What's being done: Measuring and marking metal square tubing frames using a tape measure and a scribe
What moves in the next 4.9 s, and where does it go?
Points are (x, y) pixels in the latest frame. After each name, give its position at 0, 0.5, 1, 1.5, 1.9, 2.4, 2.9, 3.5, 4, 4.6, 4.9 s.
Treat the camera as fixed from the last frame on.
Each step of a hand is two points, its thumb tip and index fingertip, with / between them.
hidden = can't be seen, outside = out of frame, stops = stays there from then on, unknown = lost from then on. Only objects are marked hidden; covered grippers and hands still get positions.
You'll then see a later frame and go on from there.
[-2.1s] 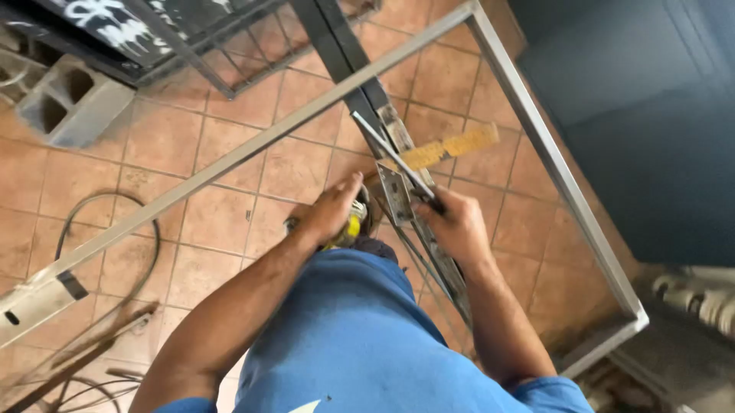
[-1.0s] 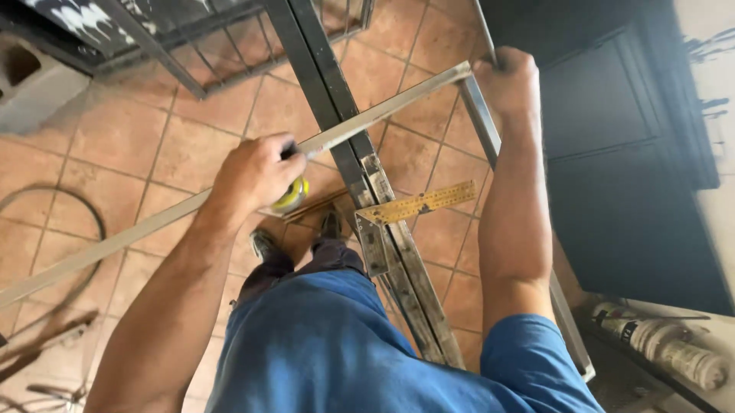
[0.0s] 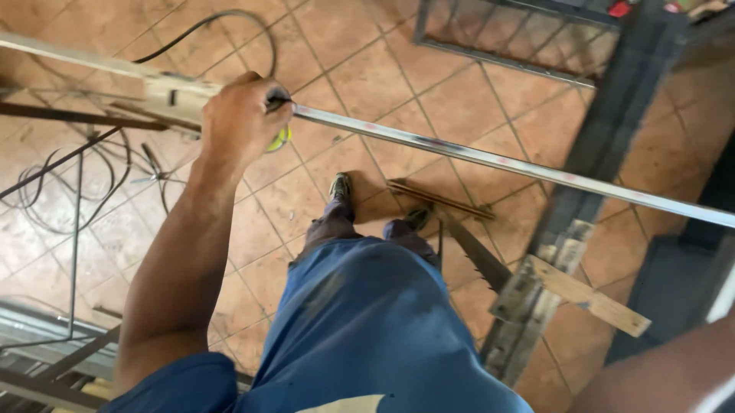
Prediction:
yellow tape measure: (276, 134) (173, 111) (172, 101) (326, 222) outside outside outside outside outside outside outside
long pointed metal scribe: hidden hidden (555, 278) outside outside outside outside outside outside outside outside
left hand: (294, 107)/(285, 104) (214, 83)/(198, 75) (215, 93)/(202, 84) (356, 205)/(352, 212) (453, 382)/(452, 383) outside outside outside outside outside outside
right hand: outside/(725, 204) (640, 220)/(627, 221) (550, 236)/(534, 249) (532, 386)/(510, 355) outside/(470, 398) outside outside outside outside outside outside

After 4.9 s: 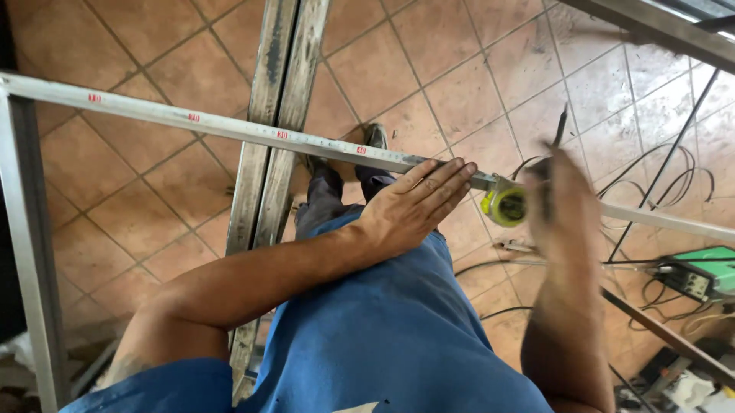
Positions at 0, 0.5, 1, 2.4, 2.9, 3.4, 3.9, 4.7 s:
yellow tape measure: (506, 204) (506, 204) (506, 204) (506, 204) (497, 206) (559, 221) (674, 239) outside
long pointed metal scribe: (549, 184) (533, 269) (497, 219) (523, 245) (544, 266) (563, 286) (685, 303) outside
left hand: (444, 208)/(475, 183) (442, 206)/(469, 187) (442, 219)/(458, 203) (437, 209)/(433, 200) (443, 206)/(475, 187) (454, 213)/(482, 192) (565, 236)/(599, 207) (652, 247)/(678, 227)
right hand: (527, 174)/(536, 152) (438, 210)/(439, 190) (400, 174)/(406, 167) (386, 175)/(405, 179) (487, 210)/(507, 192) (525, 231)/(559, 208) (630, 243)/(661, 221) outside/(731, 239)

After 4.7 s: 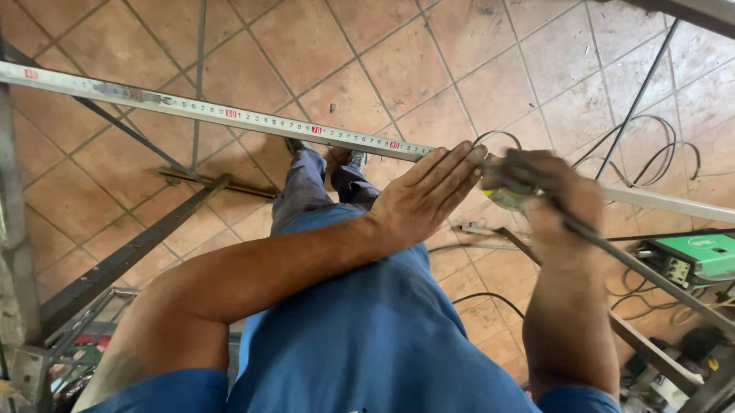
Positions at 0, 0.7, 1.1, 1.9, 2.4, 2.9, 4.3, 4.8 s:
yellow tape measure: (508, 193) (508, 193) (508, 193) (493, 193) (417, 165) (42, 212) outside outside
long pointed metal scribe: (626, 258) (550, 237) (546, 237) (555, 236) (449, 201) (160, 226) (171, 192) (134, 278)
left hand: (456, 193)/(483, 166) (444, 183)/(464, 171) (449, 180)/(460, 173) (451, 188)/(481, 163) (379, 263)/(384, 246) (29, 350)/(8, 349) (4, 336)/outside outside
right hand: (527, 189)/(516, 173) (436, 171)/(443, 171) (437, 172)/(446, 173) (499, 192)/(507, 172) (410, 168)/(430, 140) (112, 216)/(65, 184) (29, 111)/(51, 101) (52, 154)/(88, 131)

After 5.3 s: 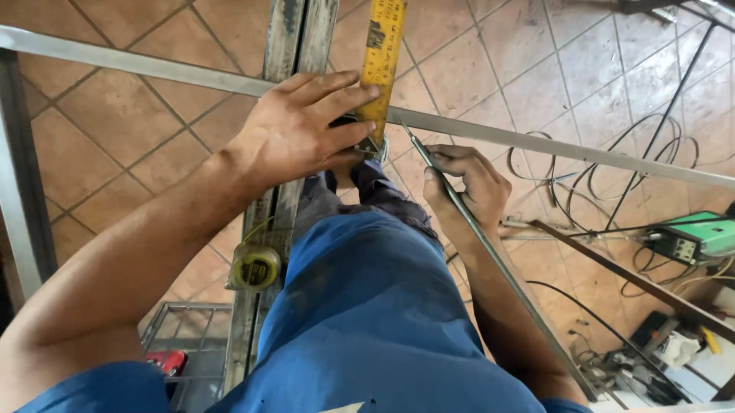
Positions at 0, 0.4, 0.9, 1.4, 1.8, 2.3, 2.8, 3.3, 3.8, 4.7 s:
long pointed metal scribe: (496, 259) (497, 256) (503, 252) (507, 259) (509, 252) (498, 254) (496, 254) (497, 270) (591, 345) outside
yellow try square: (378, 71) (379, 75) (378, 76) (380, 77) (381, 76) (382, 72) (382, 72) (380, 77) (432, 75) (618, 117)
left hand: (360, 152)/(367, 127) (369, 142)/(361, 125) (363, 139)/(357, 128) (362, 140)/(357, 128) (357, 143)/(360, 129) (358, 140)/(358, 128) (353, 148)/(361, 125) (358, 153)/(365, 128) (403, 162)/(423, 146) (605, 189)/(622, 169)
right hand: (429, 168)/(436, 169) (425, 164)/(431, 166) (425, 163)/(432, 165) (427, 163)/(433, 166) (426, 154)/(436, 157) (420, 155)/(430, 158) (425, 155)/(434, 157) (442, 194)/(436, 192) (570, 273)/(531, 266) (715, 232)/(663, 231)

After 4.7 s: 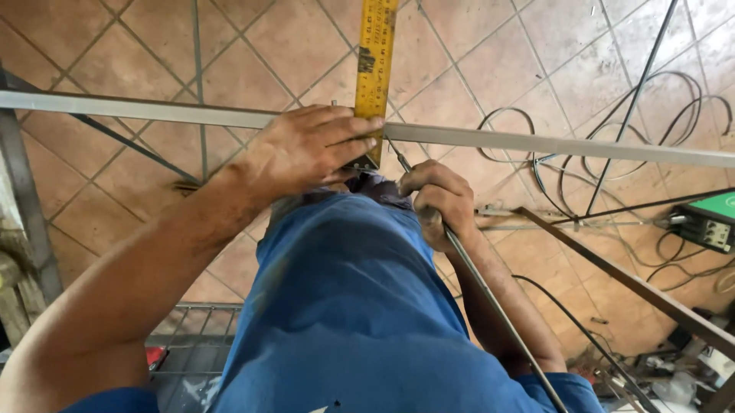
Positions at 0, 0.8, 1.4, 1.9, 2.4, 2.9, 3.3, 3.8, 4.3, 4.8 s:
yellow tape measure: outside outside outside outside outside outside outside outside (81, 339) (97, 357)
long pointed metal scribe: (479, 279) (467, 270) (469, 269) (465, 266) (483, 245) (433, 198) (231, 118) (22, 192) outside (50, 316)
yellow try square: (372, 78) (376, 74) (376, 70) (375, 69) (376, 55) (389, 192) (219, 198) (70, 215) (0, 259) (1, 258)
left hand: (366, 169)/(372, 142) (370, 169)/(374, 142) (368, 170)/(376, 140) (371, 174)/(376, 140) (367, 157)/(375, 132) (334, 277)/(329, 245) (204, 345)/(203, 310) (40, 263)/outside (84, 331)/(53, 338) (94, 349)/(54, 378)
right hand: (430, 216)/(419, 217) (412, 217)/(416, 213) (409, 213)/(409, 217) (417, 201)/(410, 202) (457, 217)/(439, 221) (390, 201)/(367, 192) (258, 248)/(249, 203) (132, 270)/(109, 233) (23, 225)/outside (23, 300)/(24, 305)

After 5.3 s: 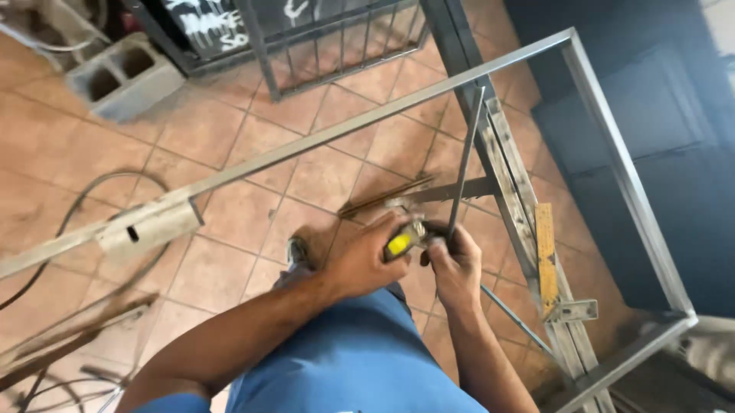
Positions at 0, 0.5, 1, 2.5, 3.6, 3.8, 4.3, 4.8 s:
yellow tape measure: (403, 241) (428, 194) (437, 132) (436, 106) (363, 131) (311, 154) (238, 196) (124, 250)
long pointed metal scribe: (464, 166) (437, 117) (619, 5) (673, 39) (585, 4) outside (563, 74) (389, 164)
left hand: (413, 259)/(419, 215) (439, 175)/(447, 161) (465, 95)/(456, 97) (458, 76)/(445, 93) (388, 90)/(372, 106) (334, 113)/(321, 123) (245, 157)/(232, 173) (127, 209)/(113, 220)
right hand: (429, 233)/(427, 225) (437, 189)/(446, 185) (601, 32)/(616, 43) (623, 88)/(600, 99) (571, 30)/(586, 33) (579, 28)/(590, 34) (595, 32)/(560, 46) (371, 155)/(362, 148)

